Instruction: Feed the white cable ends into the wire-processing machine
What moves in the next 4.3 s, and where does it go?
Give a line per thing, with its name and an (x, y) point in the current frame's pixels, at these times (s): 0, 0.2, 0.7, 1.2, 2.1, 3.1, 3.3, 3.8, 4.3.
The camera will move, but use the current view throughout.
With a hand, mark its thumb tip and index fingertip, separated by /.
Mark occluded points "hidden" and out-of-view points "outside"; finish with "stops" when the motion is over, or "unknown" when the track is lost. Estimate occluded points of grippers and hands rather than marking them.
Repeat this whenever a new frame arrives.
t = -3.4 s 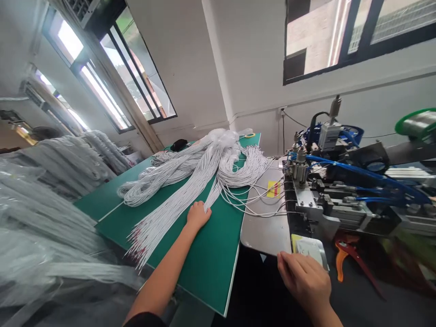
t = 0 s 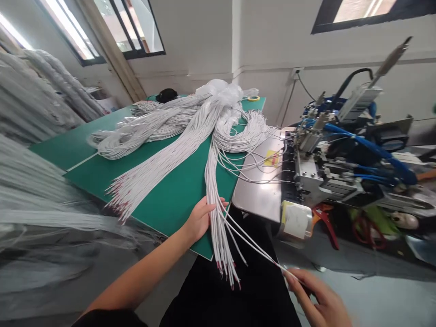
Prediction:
single white cable: hidden (260, 232) (307, 240) (304, 226) (302, 212) (292, 198) stops
left hand: (217, 203)/(222, 197) (222, 211)/(221, 195) (299, 245)/(314, 242) (294, 231)/(301, 235) (283, 212)/(294, 211) (276, 199)/(288, 196) (275, 199)/(289, 196) (273, 199)/(290, 195) (270, 197)/(285, 194)

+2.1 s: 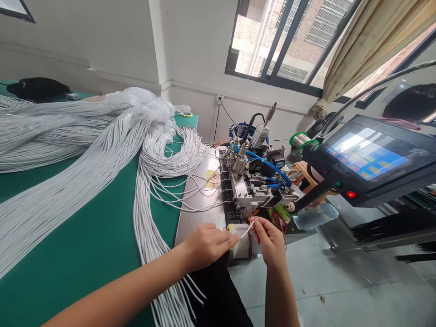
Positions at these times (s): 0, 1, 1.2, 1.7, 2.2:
single white cable: (243, 233) (233, 216) stops
left hand: (230, 241)/(238, 235) (221, 222)/(230, 215) (220, 223)/(231, 215) (218, 224)/(231, 214) (216, 222)/(227, 215)
right hand: (255, 222)/(249, 221) (245, 213)/(244, 219) stops

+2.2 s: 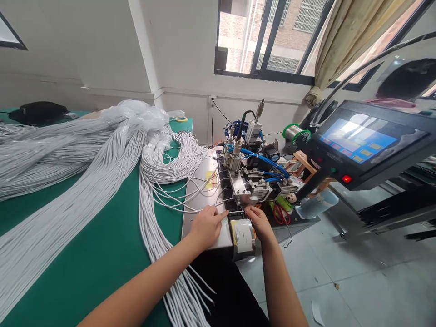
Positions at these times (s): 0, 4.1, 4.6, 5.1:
bundle of white cables: (153, 233) (178, 208) stops
right hand: (245, 209)/(248, 216) (237, 223)/(231, 214) stops

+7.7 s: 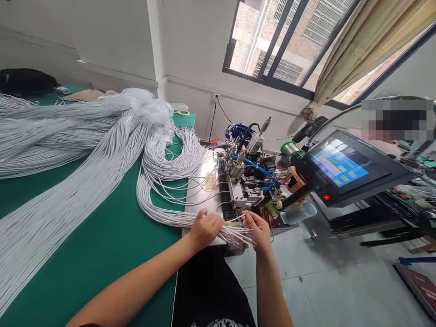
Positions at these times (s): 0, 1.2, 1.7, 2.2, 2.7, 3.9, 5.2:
single white cable: (233, 220) (228, 215) (224, 205) hidden hidden hidden hidden
single white cable: hidden hidden (236, 228) (235, 230) (237, 228) (233, 217) (225, 204)
left hand: (224, 223)/(223, 224) (215, 224)/(222, 219) (215, 225)/(223, 221) (222, 235)/(228, 231) (221, 235)/(226, 232) (221, 224)/(228, 225) (218, 227)/(230, 220)
right hand: (247, 215)/(242, 213) (240, 213)/(241, 219) (248, 227)/(245, 227) (245, 223)/(246, 230) (247, 220)/(247, 227) (243, 215)/(244, 221) (243, 229)/(241, 228)

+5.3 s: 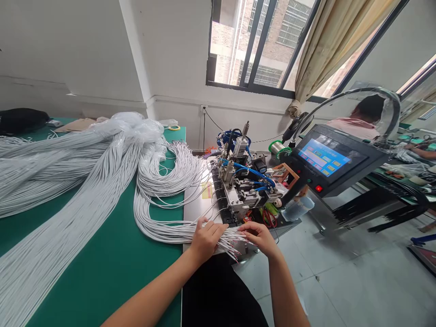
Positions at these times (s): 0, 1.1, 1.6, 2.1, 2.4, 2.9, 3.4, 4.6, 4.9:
single white cable: hidden (231, 223) (231, 225) (229, 220) (229, 219) (229, 220) (229, 220) (219, 209) (219, 209)
left hand: (218, 234)/(228, 226) (216, 233)/(225, 223) (216, 234)/(224, 228) (216, 233)/(224, 222) (216, 233)/(224, 222) (216, 232)/(224, 223) (216, 232)/(225, 223) (225, 236)/(224, 235) (221, 233)/(221, 233)
right hand: (241, 232)/(238, 232) (243, 220)/(243, 225) (242, 215)/(242, 220) (238, 216)/(240, 222) (238, 217)/(241, 223) (238, 216)/(241, 223) (239, 217)/(242, 225) (245, 217)/(241, 215) (245, 217)/(239, 218)

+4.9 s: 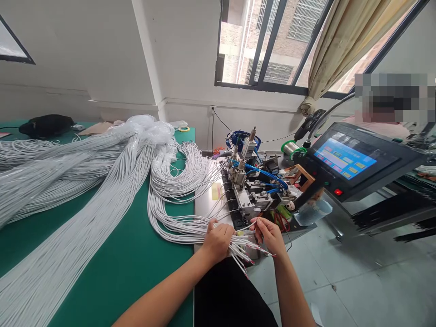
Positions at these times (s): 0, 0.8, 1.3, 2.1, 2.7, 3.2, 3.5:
single white cable: (245, 228) (241, 223) (241, 222) (240, 223) (235, 212) hidden hidden
left hand: (232, 236)/(233, 236) (229, 237)/(236, 225) (224, 238)/(234, 224) (224, 236)/(232, 226) (228, 237)/(238, 229) (232, 242)/(240, 233) (234, 248)/(239, 240)
right hand: (258, 221)/(251, 222) (250, 221)/(251, 225) (249, 220)/(252, 226) (253, 221)/(254, 229) (259, 247)/(255, 247) (258, 251)/(252, 248) (266, 251)/(264, 252)

